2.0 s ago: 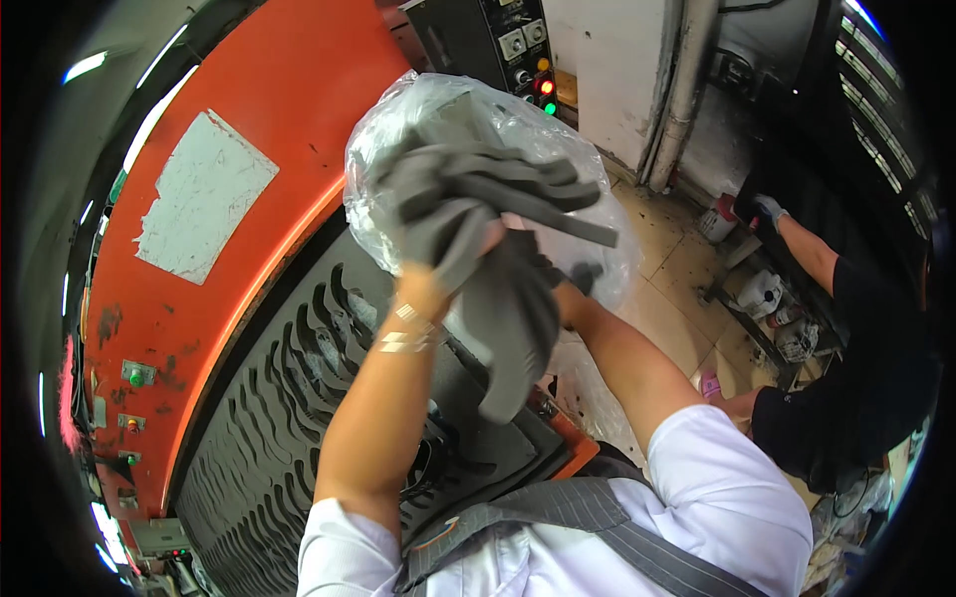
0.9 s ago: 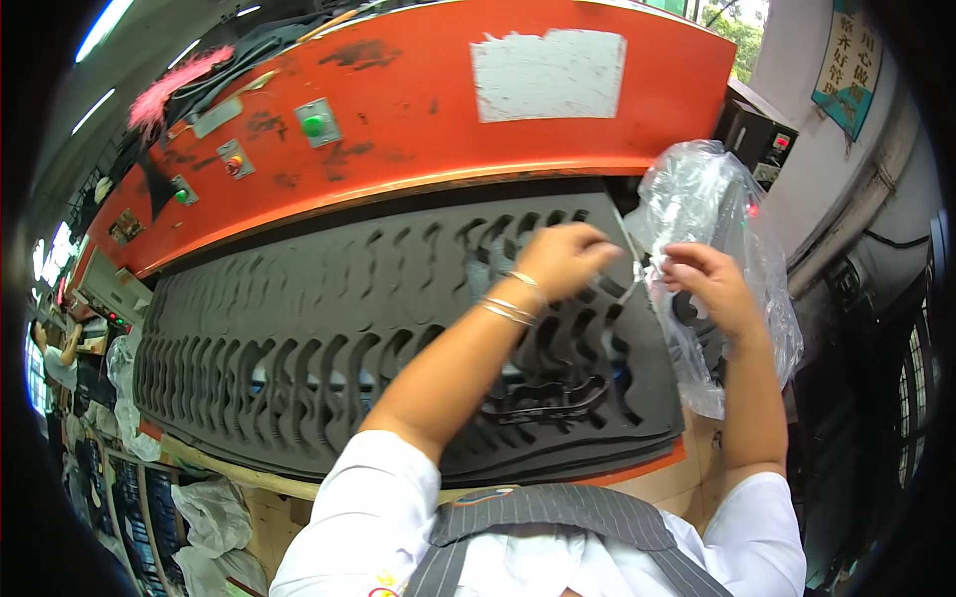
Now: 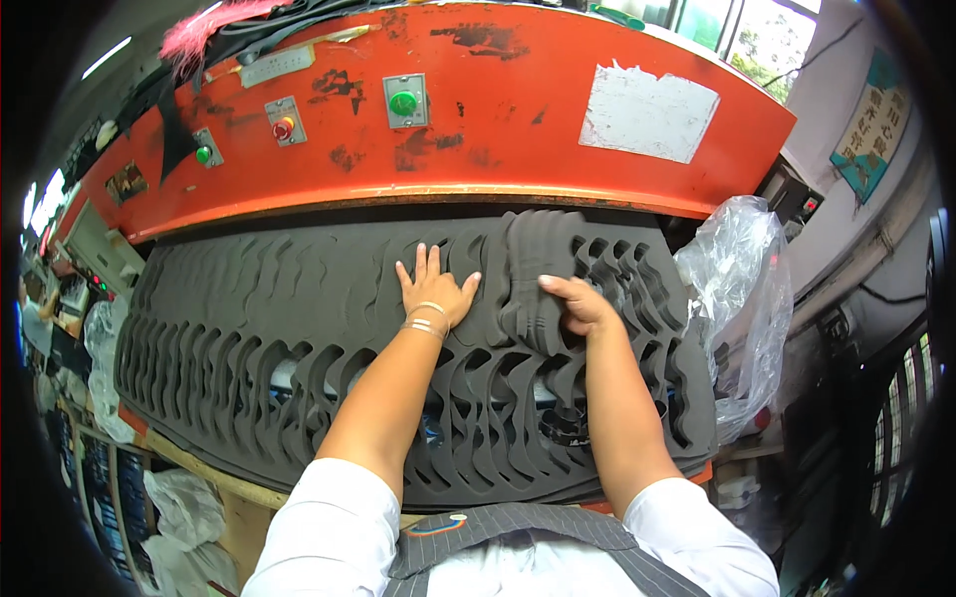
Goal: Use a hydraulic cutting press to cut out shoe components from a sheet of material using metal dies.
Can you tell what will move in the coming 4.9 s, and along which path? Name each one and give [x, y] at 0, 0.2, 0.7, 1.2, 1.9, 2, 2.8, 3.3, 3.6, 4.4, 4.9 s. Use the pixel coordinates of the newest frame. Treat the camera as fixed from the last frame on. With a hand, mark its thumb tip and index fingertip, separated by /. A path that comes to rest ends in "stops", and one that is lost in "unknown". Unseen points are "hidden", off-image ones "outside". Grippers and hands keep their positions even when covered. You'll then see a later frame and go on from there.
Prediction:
clear plastic bag: [739, 306] [739, 306] [739, 306] [739, 306] [739, 306] [739, 306] [755, 303] [779, 333] [681, 331] stops
bunch of grey foam cutouts: [538, 276] [687, 252] [515, 246] [542, 241] [793, 249] [793, 269] [795, 338] hidden hidden hidden hidden
bunch of grey foam cutouts: hidden hidden hidden hidden hidden hidden hidden hidden hidden [432, 283] [390, 235]
left hand: [479, 278]/[449, 278] [486, 277]/[449, 273] [469, 257]/[449, 254] [478, 242]/[468, 229] [732, 259]/[728, 215] [762, 284]/[757, 282] [762, 377]/[760, 372] [789, 426]/[796, 406] [427, 294]/[419, 286] [346, 280]/[330, 264] [343, 280]/[329, 275]
right hand: [541, 283]/[527, 284] [712, 257]/[667, 216] [489, 238]/[483, 252] [534, 227]/[508, 239] [787, 304]/[808, 258] [796, 307]/[805, 270] [795, 381]/[806, 360] [818, 324]/[812, 316] [623, 331]/[606, 273] [440, 280]/[430, 269] [381, 246]/[393, 226]

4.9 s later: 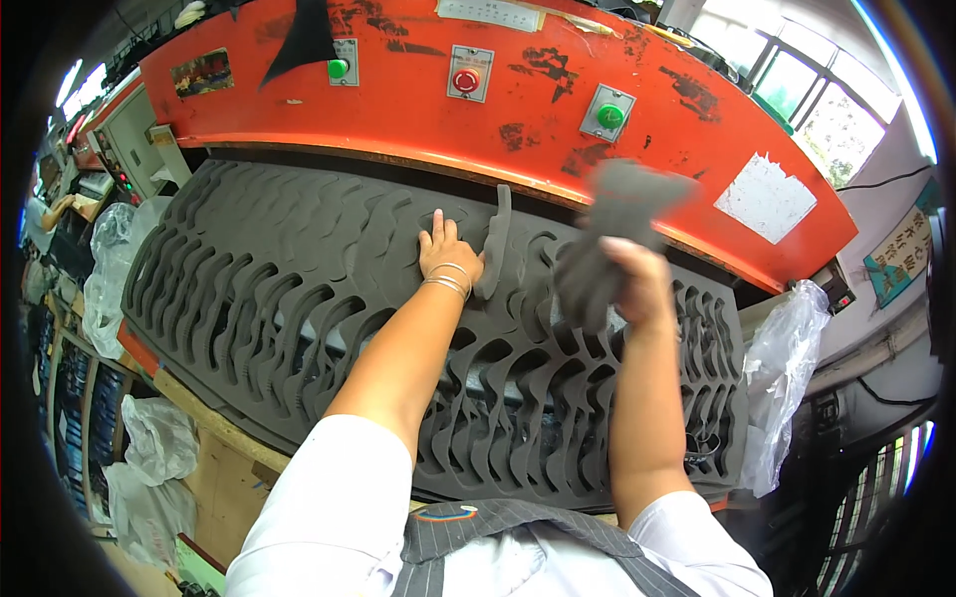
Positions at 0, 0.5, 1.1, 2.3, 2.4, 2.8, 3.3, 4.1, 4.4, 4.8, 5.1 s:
clear plastic bag: [780, 381] [780, 381] [780, 381] [780, 381] [780, 381] [780, 381] [780, 381] [780, 381] [780, 381] [780, 381] [792, 349]
bunch of grey foam cutouts: [615, 239] [536, 263] [610, 306] [525, 229] [512, 242] [524, 237] [559, 232] [899, 381] [838, 389] [768, 376] [772, 382]
stack of wavy grey foam cutouts: hidden hidden hidden [408, 244] [446, 246] [462, 264] [493, 251] [894, 370] [827, 388] [759, 377] [763, 381]
left hand: [483, 258]/[460, 247] [489, 244]/[456, 234] [490, 247]/[462, 251] [389, 216]/[420, 218] [429, 215]/[445, 223] [474, 217]/[464, 219] [501, 211]/[500, 228] [859, 364]/[861, 326] [836, 361]/[825, 375] [770, 343]/[746, 338] [780, 366]/[756, 358]
right hand: [622, 249]/[605, 228] [514, 251]/[516, 264] [635, 293]/[622, 278] [524, 215]/[567, 190] [494, 219]/[546, 219] [511, 202]/[533, 228] [547, 197]/[524, 211] [864, 402]/[870, 357] [842, 391]/[828, 380] [759, 368]/[740, 363] [765, 434]/[764, 441]

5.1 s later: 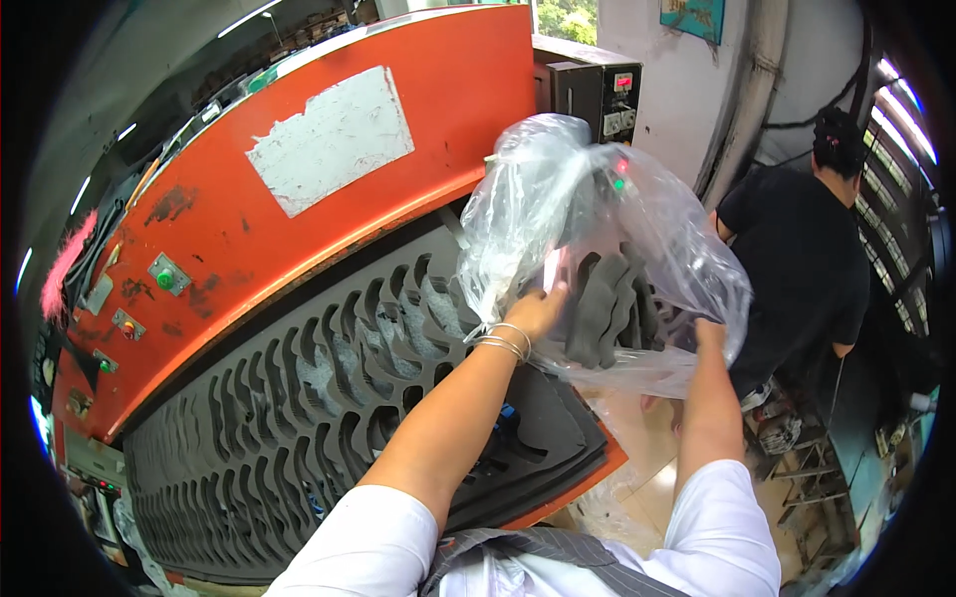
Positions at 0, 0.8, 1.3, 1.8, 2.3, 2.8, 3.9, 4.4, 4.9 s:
clear plastic bag: [602, 246] [566, 366] [597, 285] stops
bunch of grey foam cutouts: hidden hidden hidden hidden hidden [186, 397] [201, 423] [202, 410] [222, 405]
bunch of grey foam cutouts: hidden hidden hidden hidden hidden hidden hidden [158, 435] [138, 441]
left hand: [594, 286]/[569, 291] [404, 562]/[399, 544] outside [189, 553]/[194, 554] [158, 440]/[159, 436] [163, 427]/[163, 428] [164, 418]/[160, 415] [152, 428]/[156, 424] [130, 432]/[134, 425]
right hand: [724, 322]/[734, 325] [439, 479]/[423, 422] [273, 415]/[281, 402] [278, 397]/[282, 391] [271, 409]/[277, 410] [183, 404]/[190, 397] [188, 418]/[203, 401] [189, 406]/[209, 399] [207, 404]/[228, 401]

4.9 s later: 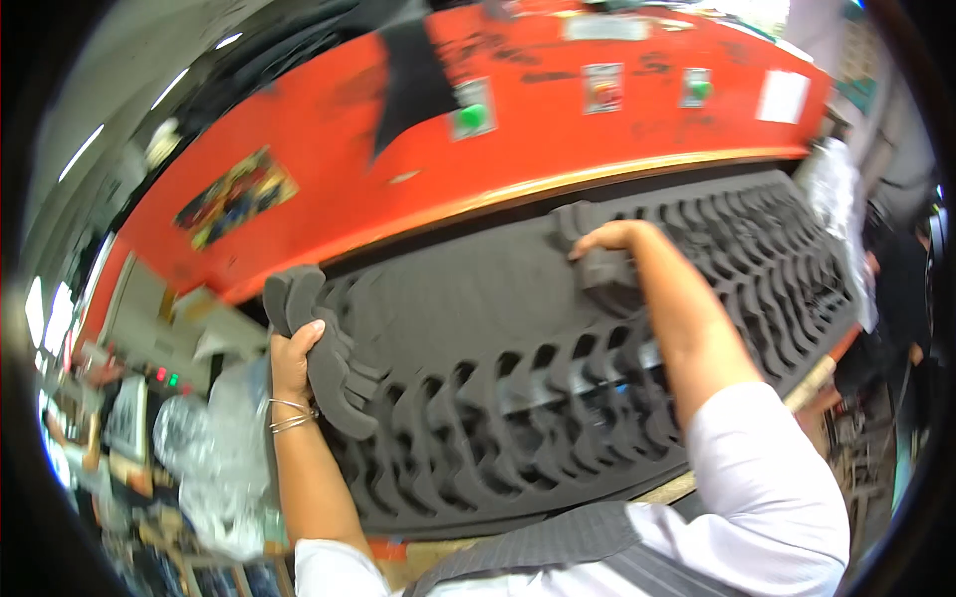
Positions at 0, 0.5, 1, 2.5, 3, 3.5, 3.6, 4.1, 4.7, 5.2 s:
clear plastic bag: [839, 216] [839, 216] [839, 216] [839, 216] [839, 216] [839, 216] [839, 216] [839, 216] [842, 208] [866, 218]
bunch of grey foam cutouts: [600, 261] [579, 214] [768, 301] [479, 255] [759, 334] [892, 430] [891, 423] [898, 354] [831, 239] [854, 242]
bunch of grey foam cutouts: [324, 346] [351, 327] [371, 314] [375, 347] [574, 261] [807, 153] [862, 195] [852, 204] hidden hidden
left hand: [312, 322]/[312, 309] [450, 223]/[439, 225] [381, 299]/[366, 302] [377, 353]/[345, 325] [438, 322]/[417, 299] [811, 146]/[806, 121] [876, 193]/[856, 145] [861, 199]/[841, 180] [854, 285]/[846, 278] [874, 293]/[870, 290]
right hand: [574, 258]/[588, 262] [575, 229]/[572, 233] [801, 266]/[780, 252] [457, 253]/[457, 258] [773, 320]/[746, 281] [907, 430]/[904, 409] [905, 425]/[902, 407] [912, 352]/[903, 341] [839, 234]/[829, 238] [849, 232]/[860, 228]

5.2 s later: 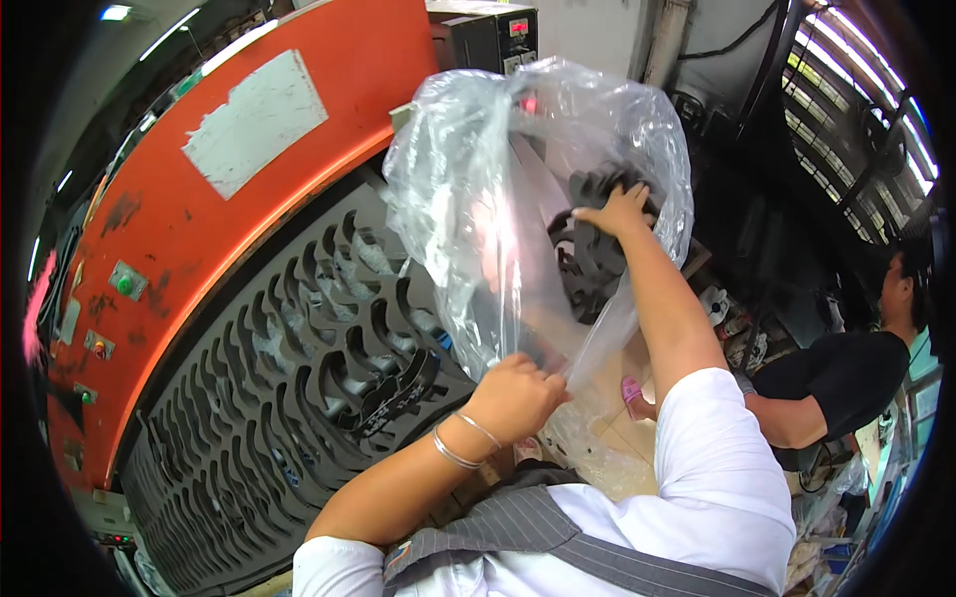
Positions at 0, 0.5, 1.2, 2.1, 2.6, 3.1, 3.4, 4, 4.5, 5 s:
clear plastic bag: [538, 216] [587, 319] [584, 169] [490, 181] [491, 176] [542, 171] stops
bunch of grey foam cutouts: hidden hidden hidden hidden hidden hidden hidden hidden [164, 481] [116, 499]
left hand: [559, 396]/[544, 394] [412, 531]/[408, 512] [511, 144]/[512, 141] [405, 156]/[402, 136] [487, 244]/[483, 241] [480, 423]/[475, 405] outside/[353, 593] outside [155, 536]/[156, 531] [155, 466]/[144, 462]
right hand: [577, 216]/[625, 186] [487, 267]/[491, 269] [577, 119]/[551, 100] [488, 100]/[493, 100] [513, 108]/[516, 101] [630, 287]/[625, 284] [360, 386]/[361, 371] [168, 460]/[158, 455] [163, 469]/[151, 466] [115, 503]/[117, 486]

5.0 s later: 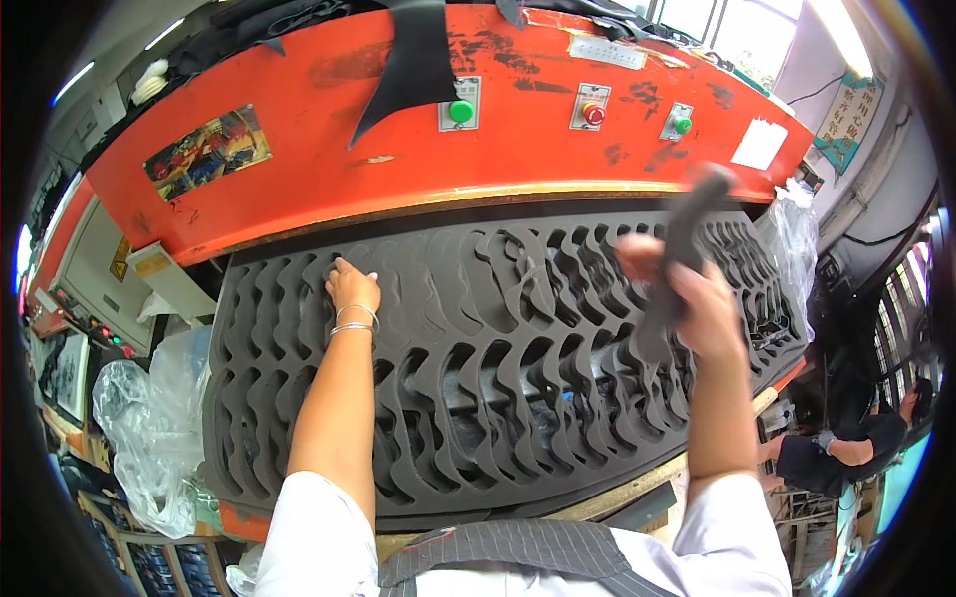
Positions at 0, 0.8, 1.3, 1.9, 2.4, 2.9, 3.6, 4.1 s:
bunch of grey foam cutouts: [680, 261] [748, 387] [486, 286] [506, 304] [575, 310] [487, 305] [483, 311] [697, 321]
bunch of grey foam cutouts: hidden hidden [283, 352] [411, 339] [411, 313] [417, 312] [393, 327] [459, 298]
left hand: [370, 279]/[337, 261] [377, 276]/[356, 284] [238, 343]/[254, 321] [406, 290]/[382, 287] [412, 278]/[401, 276] [420, 283]/[394, 280] [407, 287]/[393, 272] [448, 259]/[445, 268]
right hand: [676, 266]/[639, 244] [779, 433]/[846, 392] [465, 271]/[496, 258] [473, 291]/[505, 286] [576, 308]/[586, 262] [478, 270]/[486, 266] [476, 274]/[475, 279] [735, 301]/[724, 276]

